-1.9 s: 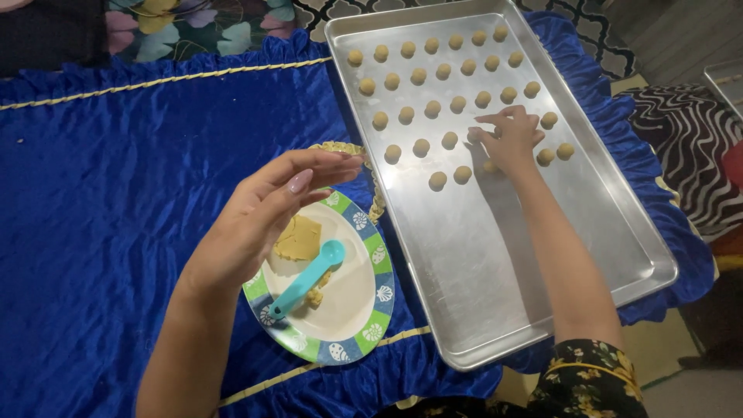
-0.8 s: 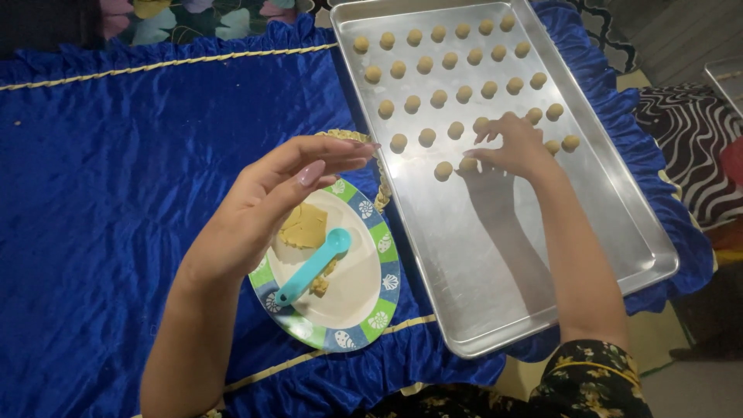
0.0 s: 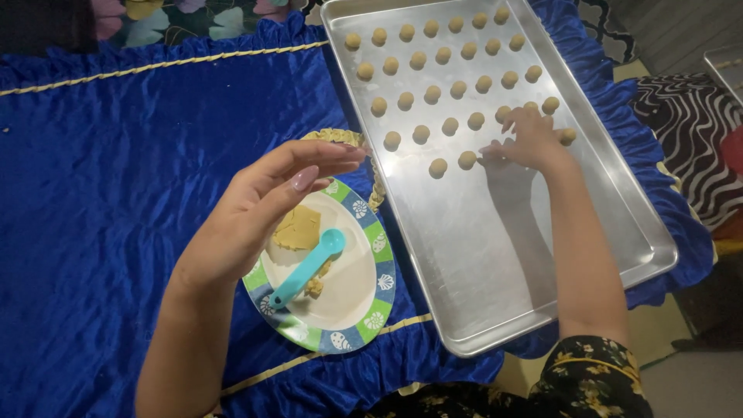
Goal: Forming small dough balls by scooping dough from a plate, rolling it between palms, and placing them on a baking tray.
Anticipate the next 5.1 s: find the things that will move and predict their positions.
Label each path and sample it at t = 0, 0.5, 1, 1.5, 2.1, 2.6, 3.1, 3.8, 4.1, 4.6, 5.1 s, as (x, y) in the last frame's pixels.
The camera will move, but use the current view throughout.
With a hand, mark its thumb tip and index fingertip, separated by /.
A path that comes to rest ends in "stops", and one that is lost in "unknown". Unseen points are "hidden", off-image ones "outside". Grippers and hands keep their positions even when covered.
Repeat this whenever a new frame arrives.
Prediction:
turquoise measuring spoon: (309, 267) (309, 267) (309, 267) (309, 267) (309, 267) (309, 267) (309, 267) (309, 267) (309, 267) (305, 252) (217, 215)
left hand: (314, 172)/(351, 154) (318, 173)/(353, 155) (323, 173)/(357, 156) (326, 176)/(358, 158) (331, 178)/(360, 161) (330, 177)/(359, 161) (333, 178)/(364, 164) (315, 217)/(354, 190) (293, 250)/(296, 251) (300, 266)/(280, 261) (226, 232)/(237, 214)
right hand: (481, 147)/(504, 134) (515, 119)/(532, 115) (514, 138)/(545, 126) (539, 132)/(573, 124) (560, 124)/(595, 123) (595, 98)/(611, 106) (560, 123)/(597, 113) (440, 171)/(431, 155) (432, 167)/(424, 145) (377, 209)/(364, 183) (303, 250)/(271, 228)

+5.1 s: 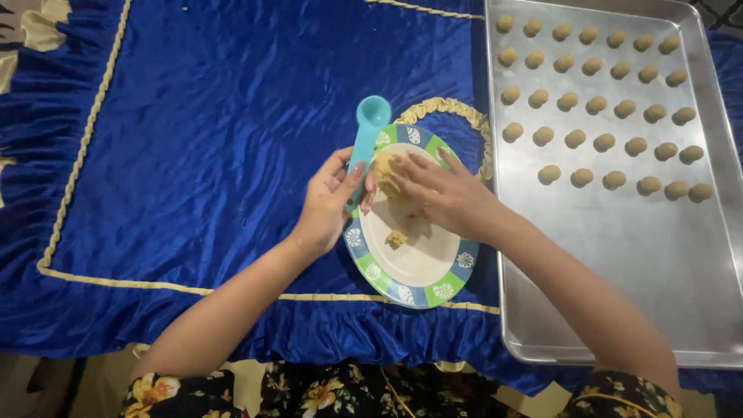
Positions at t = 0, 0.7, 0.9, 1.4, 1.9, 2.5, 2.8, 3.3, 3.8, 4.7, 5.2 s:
turquoise measuring spoon: (365, 145) (360, 154) (360, 155) (350, 149) (345, 146) (355, 154) (353, 156) (344, 193) (362, 206) (364, 200) (352, 200)
small piece of yellow dough: hidden hidden hidden hidden (410, 149) (426, 165) (414, 171) (408, 184) (404, 195) (441, 174) (447, 161)
left hand: (361, 164)/(371, 152) (361, 172)/(368, 161) (362, 174)/(369, 162) (352, 169)/(359, 160) (347, 165)/(354, 154) (358, 169)/(358, 152) (362, 168)/(370, 161) (392, 197)/(381, 189) (402, 217)/(392, 211) (399, 204)/(397, 194) (376, 174)/(393, 184)
right hand: (407, 209)/(393, 177) (391, 188)/(373, 169) (387, 186)/(371, 172) (393, 187)/(378, 173) (421, 149)/(404, 146) (426, 162)/(415, 158) (424, 177)/(402, 167) (413, 186)/(405, 175) (401, 201)/(394, 191) (435, 199)/(415, 154) (442, 181)/(427, 150)

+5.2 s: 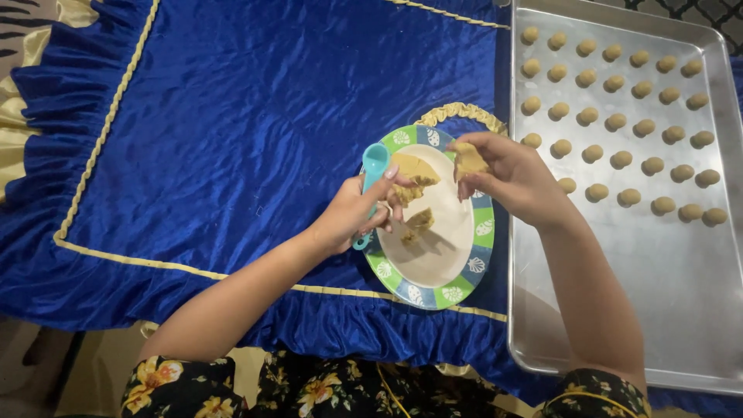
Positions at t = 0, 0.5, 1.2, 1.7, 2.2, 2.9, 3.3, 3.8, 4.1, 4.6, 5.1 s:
turquoise measuring spoon: (370, 192) (384, 215) (385, 207) (386, 204) (388, 205) (389, 210) (391, 206) (399, 212) (400, 213) (399, 212) (404, 215)
small piece of yellow dough: (469, 160) (467, 152) (467, 156) (473, 154) (478, 152) (444, 169) (428, 180) (427, 198) (427, 195) (427, 196) (428, 203)
left hand: (396, 167)/(411, 180) (414, 208)/(410, 219) (417, 196)/(408, 208) (412, 204)/(402, 209) (412, 197)/(406, 199) (406, 206)/(412, 207) (407, 207)/(417, 210) (412, 219)/(415, 232) (413, 219)/(419, 231) (405, 218)/(418, 223) (411, 222)/(416, 231)
right hand: (463, 179)/(450, 147) (445, 168)/(449, 129) (450, 174)/(448, 145) (461, 155)/(452, 147) (458, 162)/(458, 114) (449, 182)/(438, 147) (431, 194)/(420, 161) (424, 203)/(403, 181) (413, 200)/(402, 191) (418, 198)/(403, 184) (427, 183)/(415, 183)

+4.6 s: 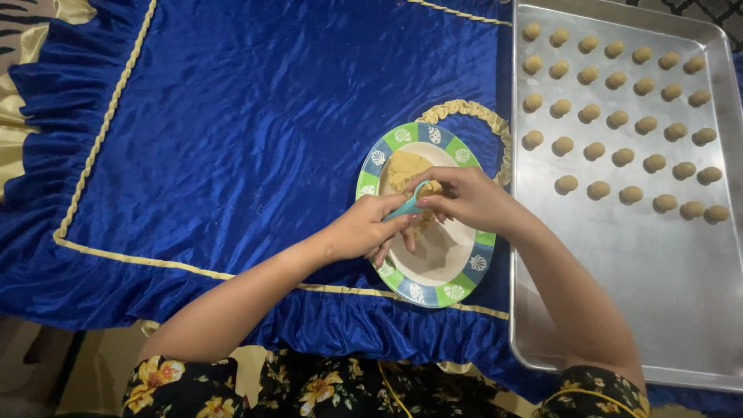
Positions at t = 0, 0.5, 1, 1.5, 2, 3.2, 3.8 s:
small piece of yellow dough: (430, 193) (431, 200) (434, 193) (438, 199) (421, 180) hidden (535, 179)
left hand: (408, 215)/(421, 220) (413, 219)/(419, 228) (419, 215)/(425, 222) (419, 222)/(419, 230) (414, 207)/(414, 212) (406, 221)/(389, 202) (485, 90)/(527, 32)
right hand: (421, 196)/(406, 181) (430, 180)/(418, 180) (430, 202)/(416, 166) (419, 214)/(411, 192) (420, 199)/(405, 163) (473, 152)/(458, 160) (517, 188)/(507, 162)

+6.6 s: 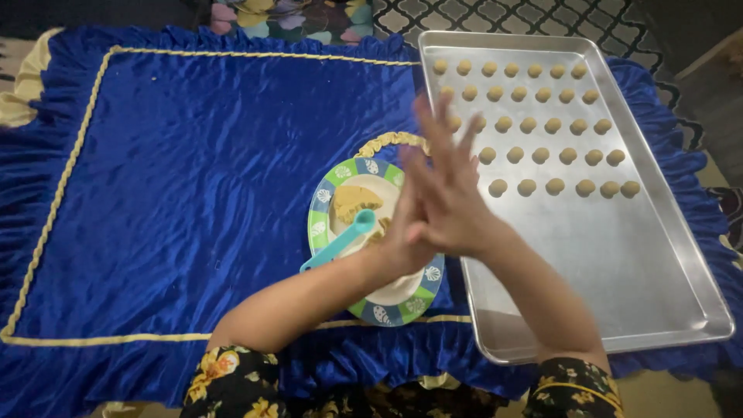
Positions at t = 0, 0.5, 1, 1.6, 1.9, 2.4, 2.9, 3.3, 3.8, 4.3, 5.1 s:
left hand: (395, 148)/(429, 117) (385, 132)/(452, 117) (419, 154)/(475, 124) (399, 130)/(462, 120) (411, 137)/(462, 121) (406, 140)/(458, 123) (401, 132)/(464, 121) (402, 125)/(468, 112) (401, 134)/(455, 117) (388, 115)/(432, 109) (447, 170)/(468, 135)
right hand: (402, 245)/(389, 154) (394, 264)/(378, 180) (387, 294)/(363, 199) (407, 226)/(400, 124) (403, 243)/(384, 158) (410, 221)/(395, 134) (405, 228)/(386, 145) (402, 241)/(384, 154) (409, 251)/(391, 158) (404, 183)/(394, 144) (435, 173)/(450, 153)

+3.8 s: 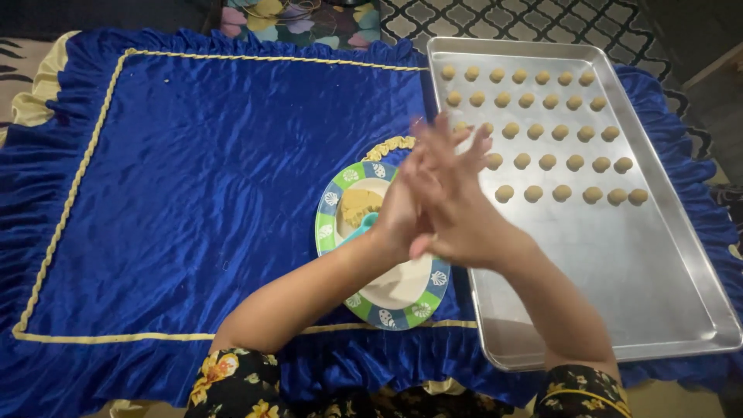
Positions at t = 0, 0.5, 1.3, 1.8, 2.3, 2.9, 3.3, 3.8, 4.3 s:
small piece of yellow dough: hidden (400, 174) hidden hidden (437, 181) (437, 180) (437, 180) hidden hidden
left hand: (407, 141)/(462, 124) (395, 122)/(438, 116) (454, 177)/(475, 143) (463, 182)/(474, 140) (463, 194)/(475, 150) (461, 183)/(478, 146) (454, 188)/(470, 142) (451, 186)/(466, 145) (448, 185)/(467, 144)
right hand: (415, 257)/(398, 165) (410, 189)/(401, 151) (442, 179)/(457, 160) (434, 184)/(449, 160) (434, 182)/(435, 172) (436, 181)/(441, 170) (433, 184)/(432, 174) stops

